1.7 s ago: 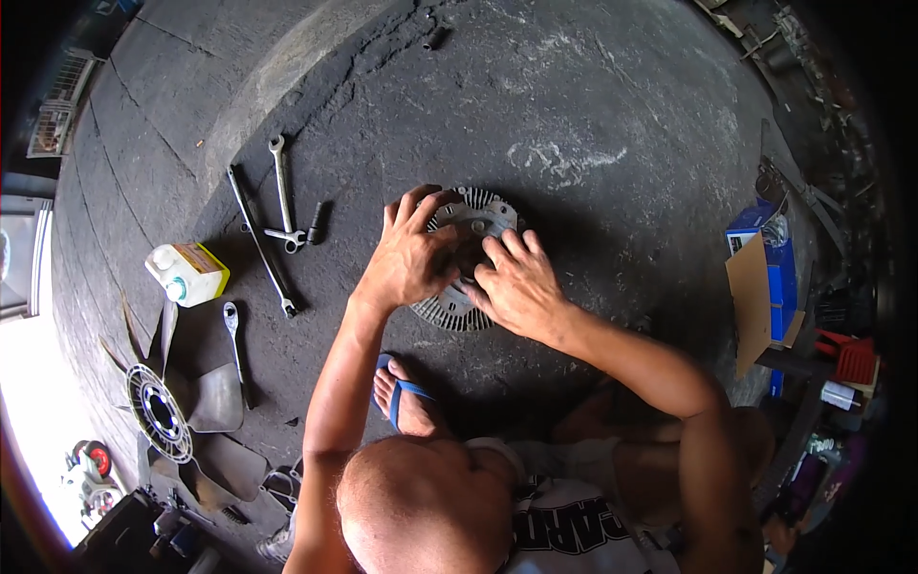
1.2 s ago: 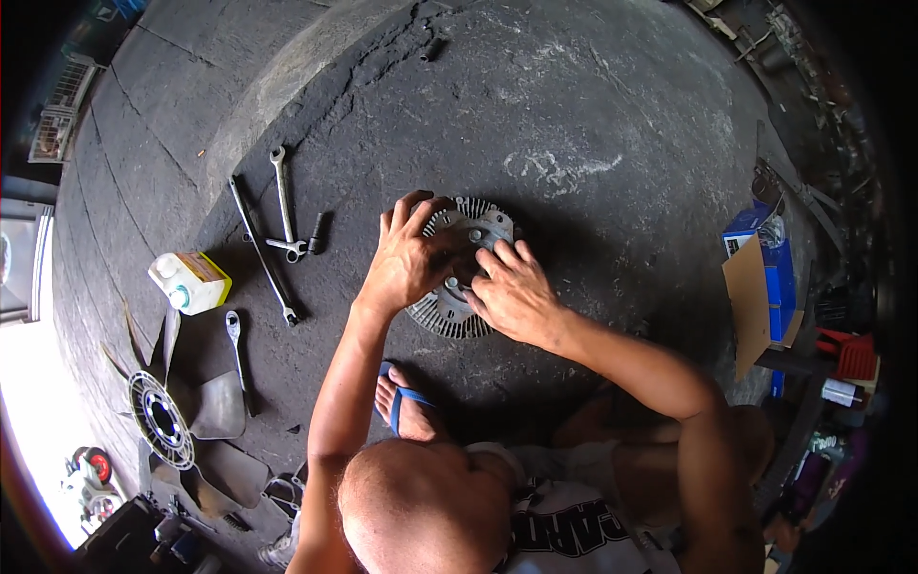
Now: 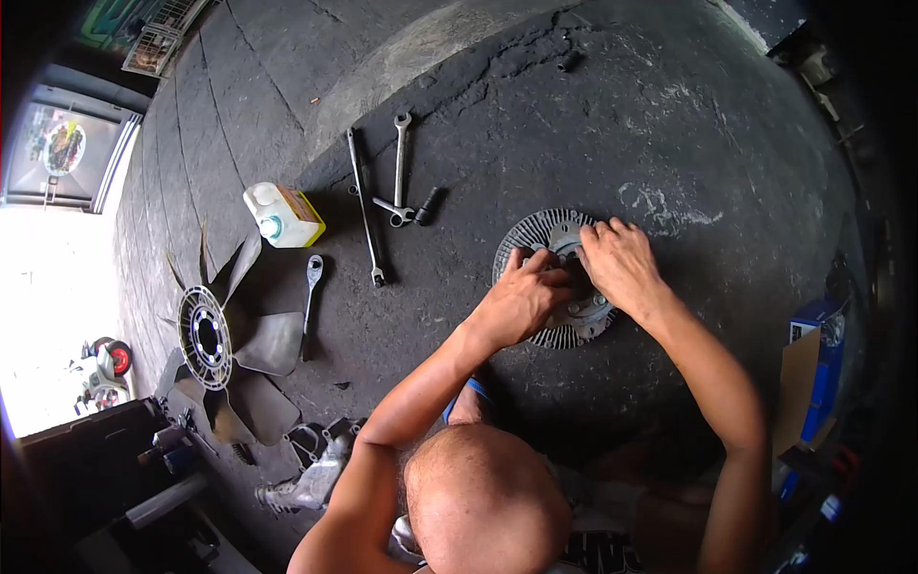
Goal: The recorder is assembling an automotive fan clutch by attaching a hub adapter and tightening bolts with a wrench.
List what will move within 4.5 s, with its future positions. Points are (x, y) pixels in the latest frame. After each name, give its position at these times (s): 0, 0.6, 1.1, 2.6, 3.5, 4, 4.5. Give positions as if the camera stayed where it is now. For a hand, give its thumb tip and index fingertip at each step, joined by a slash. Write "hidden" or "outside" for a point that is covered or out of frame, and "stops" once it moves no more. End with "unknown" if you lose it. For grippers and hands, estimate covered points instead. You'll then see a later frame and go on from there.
left hand: (556, 307)/(568, 293) (549, 298)/(564, 285) (553, 297)/(569, 284) (542, 293)/(553, 275) (547, 296)/(560, 274) (551, 302)/(559, 283) (547, 307)/(564, 279)
right hand: (584, 252)/(591, 239) (583, 256)/(595, 239) (585, 252)/(597, 237) (589, 249)/(605, 242) (595, 269)/(615, 261) (596, 266)/(617, 277) (595, 271)/(613, 271)

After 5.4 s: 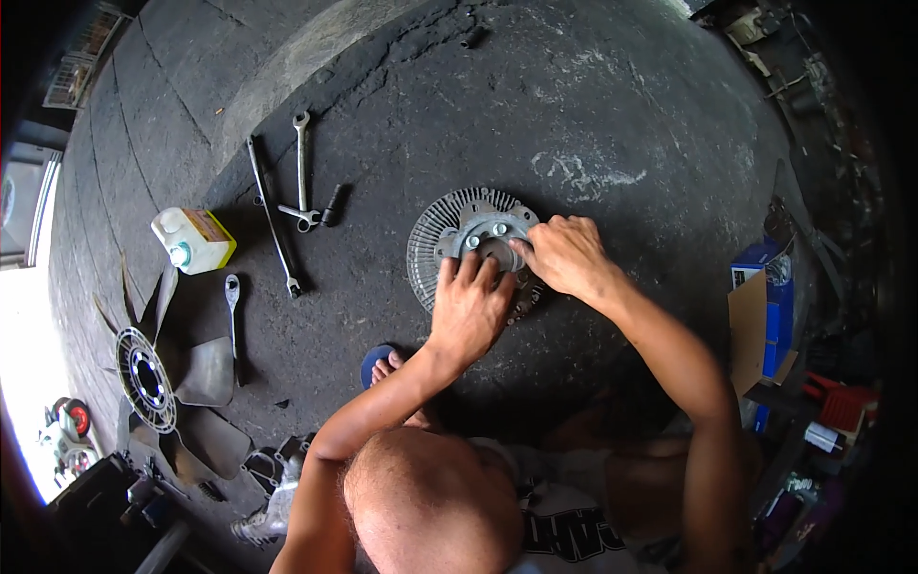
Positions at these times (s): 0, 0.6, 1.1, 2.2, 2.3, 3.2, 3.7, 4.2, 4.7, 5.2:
left hand: (502, 295)/(504, 279) (512, 294)/(511, 278) (522, 298)/(526, 277) (529, 294)/(526, 271) (528, 294)/(527, 270) (528, 293)/(524, 274) (529, 293)/(523, 274) (525, 296)/(527, 278) (527, 292)/(522, 286) (489, 260)/(485, 239)
right hand: (520, 246)/(541, 246) (520, 244)/(532, 236) (529, 250)/(535, 239) (528, 254)/(538, 240) (532, 255)/(540, 240) (530, 248)/(538, 237) (531, 249)/(531, 234) (528, 250)/(532, 241) (528, 255)/(533, 242) (519, 238)/(516, 220)

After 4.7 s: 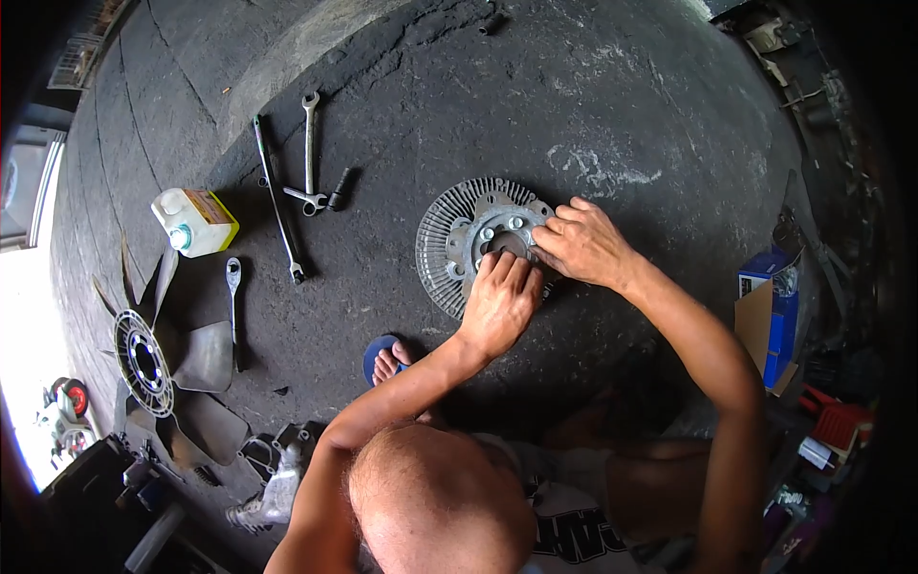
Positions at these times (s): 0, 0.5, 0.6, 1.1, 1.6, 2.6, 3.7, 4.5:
left hand: (535, 288)/(530, 281) (498, 253)/(495, 231) (489, 248)/(489, 225) (491, 245)/(496, 223) (490, 247)/(483, 227) (486, 259)/(493, 236) (480, 289)/(472, 274) (489, 277)/(490, 255)
right hand: (538, 250)/(543, 236) (529, 231)/(527, 214) (526, 231)/(521, 215) (520, 232)/(517, 218) (521, 236)/(512, 220) (511, 247)/(517, 232) (505, 309)/(509, 294) (511, 290)/(508, 276)

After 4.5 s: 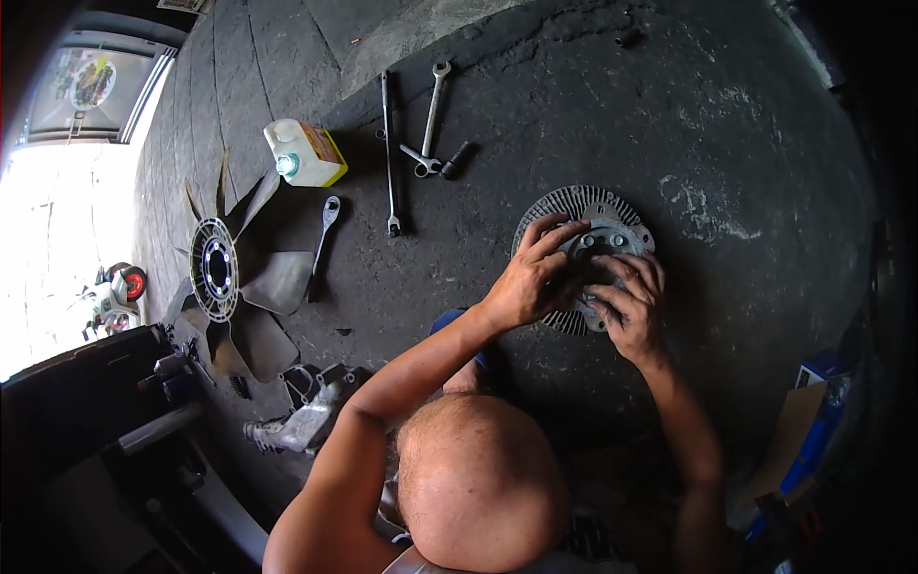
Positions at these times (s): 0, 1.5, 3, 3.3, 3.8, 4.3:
short combination wrench: (419, 158) hidden (651, 292) (643, 304) (642, 307) (615, 338)
left hand: (576, 285)/(583, 264) (419, 168)/(417, 149) (618, 272)/(592, 209) (617, 283)/(599, 197) (612, 296)/(587, 191) (598, 302)/(598, 198)
right hand: (592, 304)/(593, 290) (640, 273)/(641, 263) (667, 302)/(675, 303) (656, 320)/(664, 324) (660, 319)/(665, 315) (621, 349)/(619, 356)

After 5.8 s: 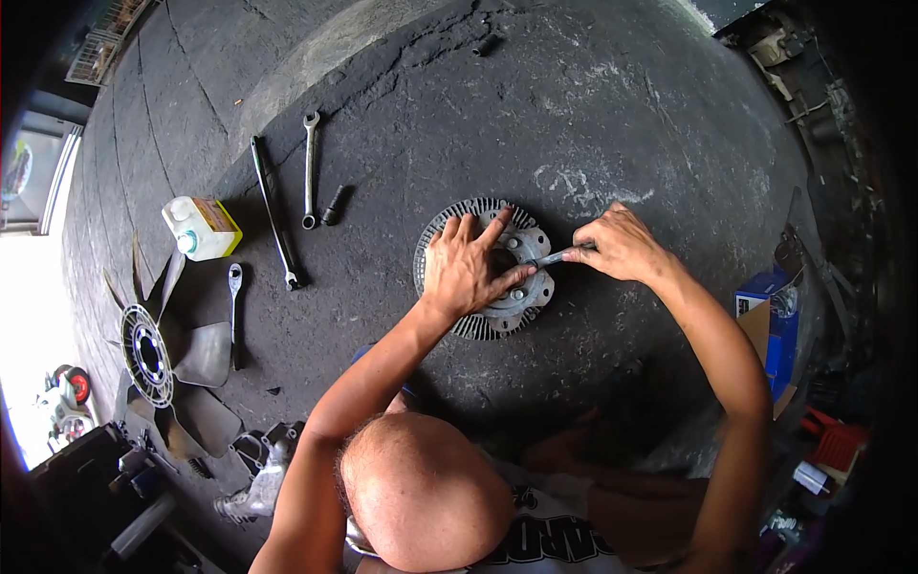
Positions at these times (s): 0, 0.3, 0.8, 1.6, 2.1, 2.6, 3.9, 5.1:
short combination wrench: (561, 257) (565, 273) (568, 267) (563, 293) (576, 237) (556, 268) (586, 271) (552, 292)
left hand: (531, 273)/(503, 208) (527, 260)/(503, 209) (525, 241)/(524, 199) (508, 344)/(516, 234) (505, 326)/(500, 233) (479, 338)/(523, 244) (461, 318)/(487, 213) (499, 335)/(502, 243)
right hand: (564, 260)/(584, 255) (565, 282)/(590, 276) (572, 267)/(596, 275) (562, 288)/(589, 289) (577, 244)/(600, 246) (559, 276)/(586, 269) (587, 274)/(606, 281) (551, 292)/(570, 302)

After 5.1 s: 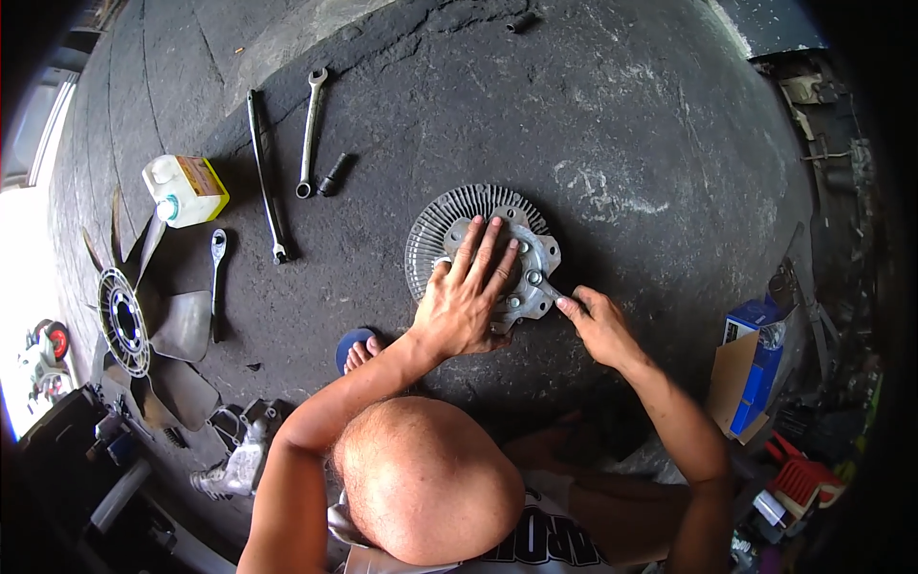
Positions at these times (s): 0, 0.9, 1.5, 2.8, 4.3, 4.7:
short combination wrench: (558, 297) (549, 308) (557, 260) (569, 291) (559, 235) (560, 237)
left hand: (499, 335)/(517, 242) (482, 332)/(544, 268) (483, 332)/(528, 259) (499, 348)/(546, 276) (511, 318)/(537, 249) (514, 324)/(538, 243)
right hand: (558, 298)/(574, 308) (551, 317)/(551, 344) (561, 259)/(585, 264) (578, 297)/(584, 318) (563, 245)/(578, 245) (568, 260)/(583, 249)

